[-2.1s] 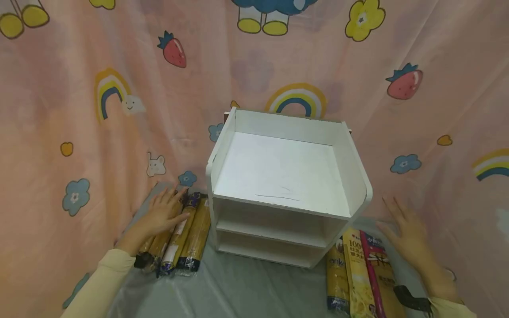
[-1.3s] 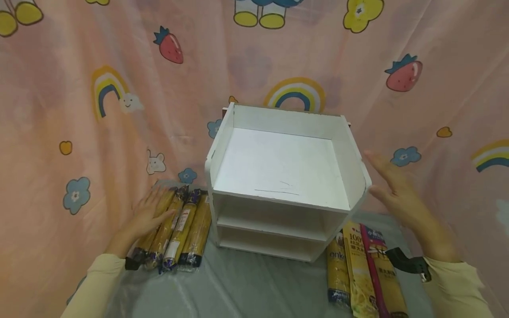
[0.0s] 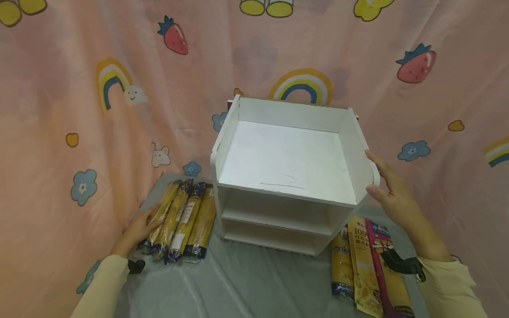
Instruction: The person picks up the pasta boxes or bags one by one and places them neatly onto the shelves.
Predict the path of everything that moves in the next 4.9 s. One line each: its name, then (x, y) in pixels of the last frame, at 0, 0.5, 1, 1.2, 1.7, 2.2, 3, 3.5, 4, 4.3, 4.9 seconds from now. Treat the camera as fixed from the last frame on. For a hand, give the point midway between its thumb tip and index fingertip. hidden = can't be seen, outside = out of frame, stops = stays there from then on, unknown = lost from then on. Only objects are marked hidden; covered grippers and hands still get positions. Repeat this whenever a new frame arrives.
spaghetti bag with blue ends and black lettering: (160, 215) (159, 212) (164, 190) (167, 181) (172, 159) (173, 139) (204, 117) (233, 119) (244, 135) (255, 146) (262, 162)
left hand: (170, 211) (170, 203) (172, 183) (174, 173) (179, 148) (181, 126) (213, 104) (241, 104) (254, 121) (265, 131) (276, 150)

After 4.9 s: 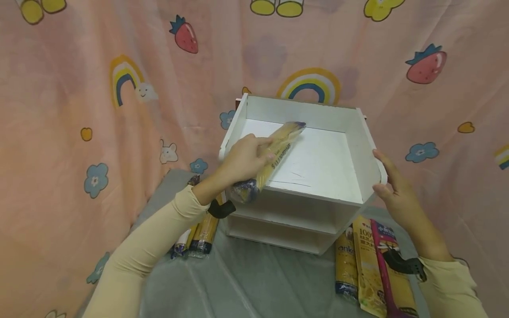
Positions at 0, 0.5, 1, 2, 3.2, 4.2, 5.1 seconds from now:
spaghetti bag with blue ends and black lettering: (270, 159) (278, 163) (277, 162) (272, 161) (249, 149) stops
left hand: (283, 148) (281, 163) (276, 186) (269, 185) (256, 170) (217, 172) (187, 194)

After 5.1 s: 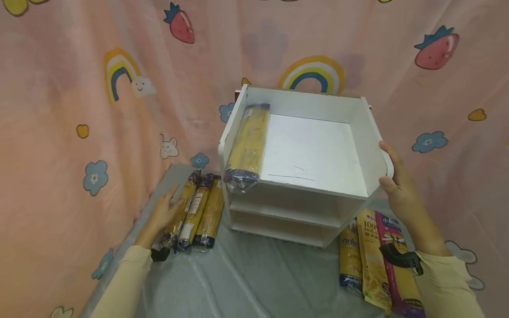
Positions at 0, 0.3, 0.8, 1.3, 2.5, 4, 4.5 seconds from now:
spaghetti bag with blue ends and Chinese print: (181, 210) (182, 208) (182, 207) (180, 209) (173, 173) (203, 114) (244, 110)
left hand: (189, 190) (190, 196) (193, 199) (191, 198) (182, 159) (209, 98) (251, 93)

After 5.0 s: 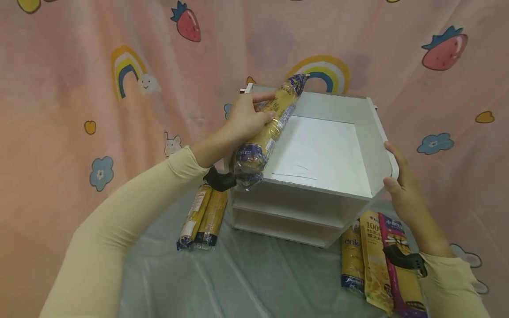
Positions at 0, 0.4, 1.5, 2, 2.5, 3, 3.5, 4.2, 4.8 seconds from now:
spaghetti bag with blue ends and Chinese print: (272, 123) (281, 136) (291, 158) (291, 159) (290, 159) (285, 153) stops
left hand: (283, 105) (291, 119) (304, 146) (295, 167) (289, 180) (290, 174) (288, 170) (284, 166) (237, 148)

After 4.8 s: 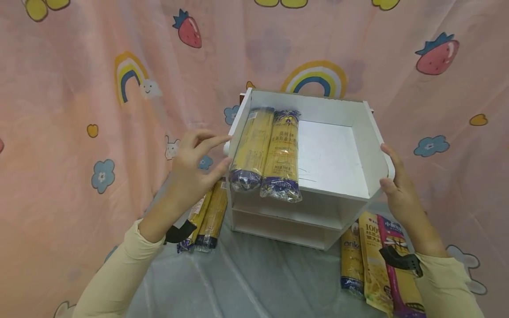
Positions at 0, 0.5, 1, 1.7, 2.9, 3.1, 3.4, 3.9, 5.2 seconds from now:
spaghetti bag with blue ends and white label: (196, 215) (196, 215) (196, 215) (196, 215) (197, 210) (198, 210) (198, 210) (197, 209) (196, 203)
left hand: (238, 149) (213, 156) (207, 174) (205, 196) (206, 210) (206, 210) (206, 209) (206, 209) (207, 200)

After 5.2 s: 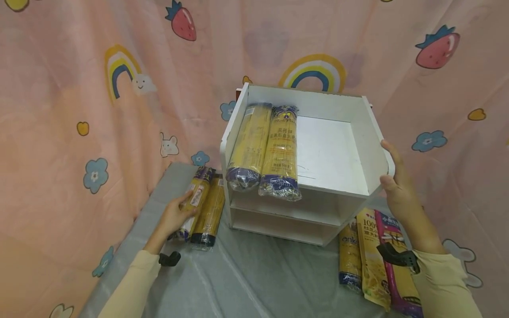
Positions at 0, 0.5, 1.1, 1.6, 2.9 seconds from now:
spaghetti bag with blue ends and white label: (193, 202) (192, 181) (192, 159) (192, 136) (246, 101)
left hand: (204, 198) (202, 177) (201, 154) (201, 131) (257, 94)

